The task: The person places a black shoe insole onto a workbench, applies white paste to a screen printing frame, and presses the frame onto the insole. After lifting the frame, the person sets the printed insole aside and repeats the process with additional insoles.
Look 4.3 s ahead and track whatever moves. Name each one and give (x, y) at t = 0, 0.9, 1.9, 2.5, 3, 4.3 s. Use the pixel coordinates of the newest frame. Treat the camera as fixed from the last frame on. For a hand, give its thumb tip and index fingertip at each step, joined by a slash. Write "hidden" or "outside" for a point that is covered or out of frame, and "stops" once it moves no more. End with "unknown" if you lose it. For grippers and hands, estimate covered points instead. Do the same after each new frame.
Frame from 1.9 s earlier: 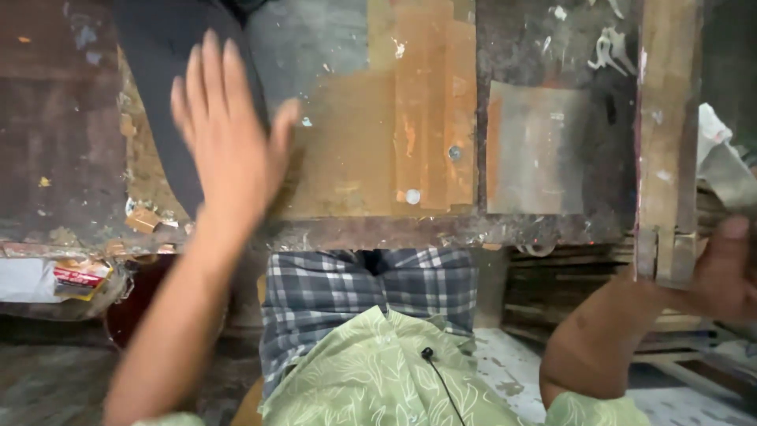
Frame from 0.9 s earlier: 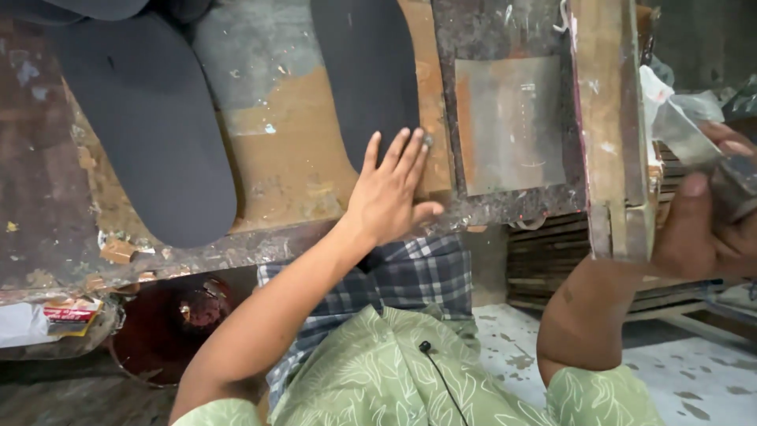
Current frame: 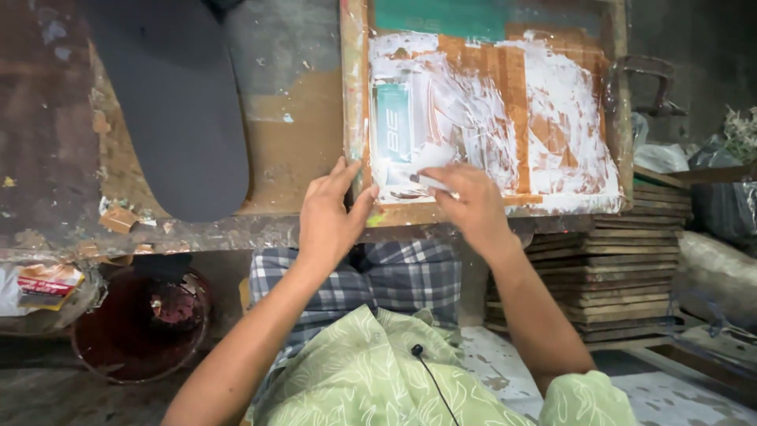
wooden screen printing frame: (487, 101) (473, 96) (635, 122) (591, 148) (620, 161) (481, 105)
small squeegee: (433, 178) (431, 182) (681, 168) (642, 165) (679, 166) (403, 173)
black insole: hidden hidden (208, 162) (315, 133) (391, 95) hidden
right hand: (435, 193)/(426, 171) (442, 197)/(427, 175) (674, 198)/(662, 193) (671, 193)/(683, 176) (692, 191)/(711, 175) (416, 177)/(399, 158)

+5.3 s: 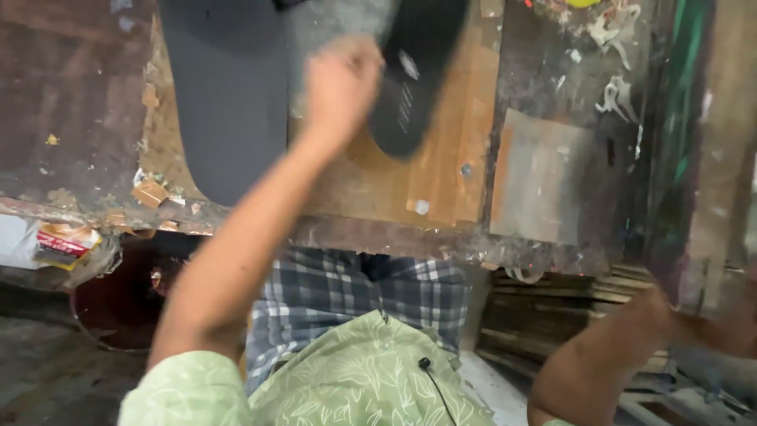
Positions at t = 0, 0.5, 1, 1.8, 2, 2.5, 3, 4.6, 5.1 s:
wooden screen printing frame: (710, 148) (704, 163) (664, 185) (564, 118) (542, 110) (536, 111) (579, 121) (687, 164) (658, 198)
small squeegee: hidden hidden (731, 194) (504, 203) (463, 201) (438, 155) (576, 212) (724, 164) (721, 218)
black insole: (227, 89) (240, 88) (424, 76) (451, 65) (451, 65) (451, 65) (451, 65) hidden hidden
black insole: hidden hidden hidden hidden hidden hidden hidden (256, 102) (438, 92)
left hand: (368, 51)/(365, 59) (301, 202)/(272, 158) (473, 183)/(462, 129) (432, 179)/(414, 147) (410, 189)/(379, 149) (401, 196)/(382, 154) (463, 190)/(473, 145) (300, 194)/(280, 162) (482, 187)/(473, 133)
right hand: (734, 238)/(733, 227) (704, 208)/(710, 194) (740, 231)/(753, 210) (516, 218)/(506, 188) (473, 212)/(463, 191) (449, 170)/(436, 151) (578, 208)/(582, 192) (740, 236)/(745, 222) (730, 250)/(754, 237)

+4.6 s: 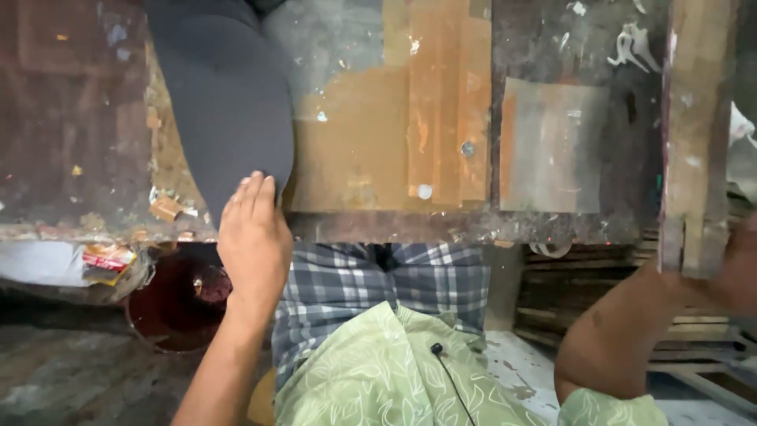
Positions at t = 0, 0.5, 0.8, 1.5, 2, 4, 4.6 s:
wooden screen printing frame: (698, 130) (650, 174) (644, 187) (521, 106) (521, 103) (726, 161) (702, 185)
small squeegee: (740, 125) (720, 191) (712, 199) (456, 202) (429, 128) outside outside
black insole: (231, 118) (416, 83) (420, 102) hidden hidden hidden hidden
black insole: hidden hidden hidden hidden hidden (236, 123) (429, 82)
left hand: (286, 203)/(262, 174) (473, 176)/(459, 121) (464, 246)/(457, 179) (396, 187)/(361, 154) (392, 200)/(365, 160) (289, 200)/(278, 183) (490, 197)/(474, 133)
right hand: outside (734, 226)/outside (725, 241)/(738, 220) (468, 214)/(459, 188) (437, 140)/(422, 122) outside outside

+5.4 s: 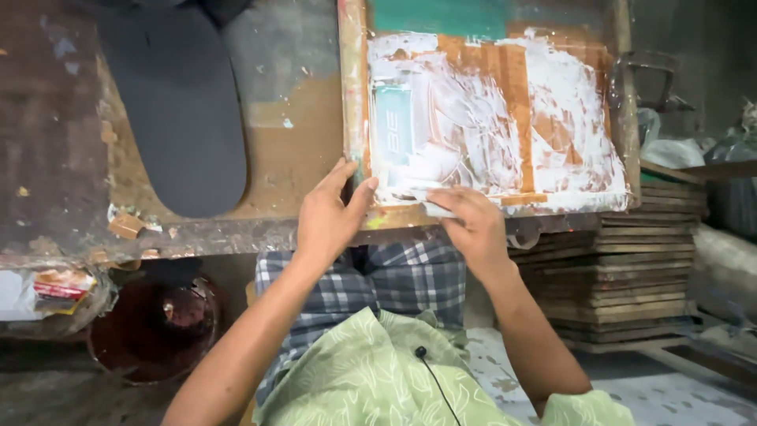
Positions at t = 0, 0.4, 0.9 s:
small squeegee: (438, 206) (409, 113) (432, 196)
left hand: (370, 185)/(353, 165) (366, 193)/(354, 168) (377, 200)/(369, 170)
right hand: (450, 217)/(439, 192) (417, 128)/(403, 107) (438, 205)/(425, 185)

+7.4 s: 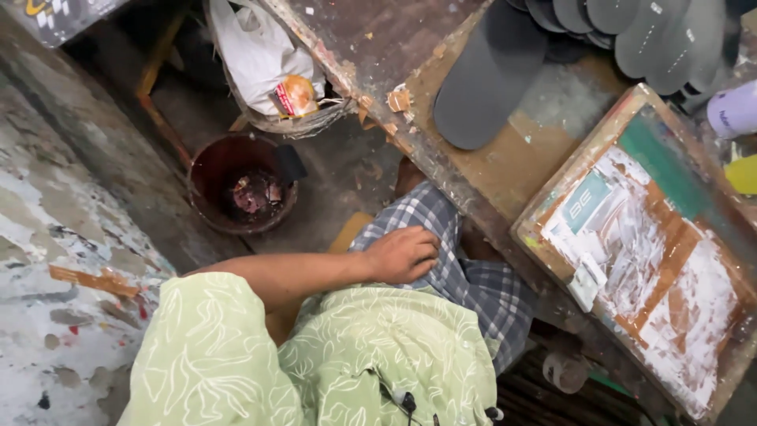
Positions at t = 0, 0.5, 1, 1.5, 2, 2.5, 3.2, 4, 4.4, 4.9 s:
wooden screen printing frame: (645, 260) (645, 260) (645, 260) (645, 260) (645, 260) (645, 260) (645, 260) (645, 260) (644, 275) (633, 273)
small squeegee: (585, 284) (585, 284) (585, 284) (585, 284) (585, 284) (585, 284) (585, 284) (576, 312) (594, 274) (585, 281)
stack of black insoles: (491, 77) (491, 77) (491, 77) (501, 89) (527, 100) (534, 139) (548, 152) (519, 129) (505, 117) (505, 117)
left hand: (432, 265)/(433, 256) (437, 268)/(437, 259) (437, 256)/(438, 247) (477, 134)/(455, 87) (486, 115)/(484, 87) (463, 137)/(469, 96) (495, 159)/(535, 108) (516, 141)/(520, 99) (557, 256)/(555, 204) (568, 221)/(552, 193)

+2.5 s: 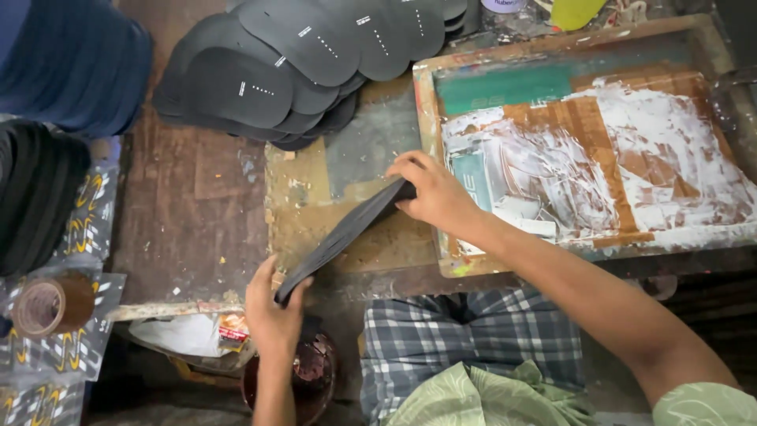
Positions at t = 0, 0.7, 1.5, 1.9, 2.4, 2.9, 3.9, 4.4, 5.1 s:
wooden screen printing frame: (585, 151) (585, 151) (585, 151) (575, 173) (568, 177) (573, 182) hidden hidden (701, 210)
small squeegee: (526, 221) (526, 221) (548, 265) (527, 227) (530, 233) (526, 233) hidden hidden outside
black insole: hidden hidden hidden hidden hidden hidden (337, 202) (442, 157) (462, 178)
stack of black insoles: (343, 237) (370, 222) (355, 201) (337, 205) stops
left hand: (306, 278)/(277, 256) (339, 270)/(318, 223) (353, 222)/(322, 201) (464, 271)/(424, 234) (445, 237)/(422, 216) (453, 244)/(427, 217) (365, 285)/(350, 245) (478, 218)/(479, 193) (490, 271)/(501, 247)
right hand: (398, 203)/(389, 171) (415, 190)/(395, 175) (562, 299)/(548, 270) (542, 244)/(534, 222) (570, 252)/(531, 235) (492, 234)/(501, 249) unknown

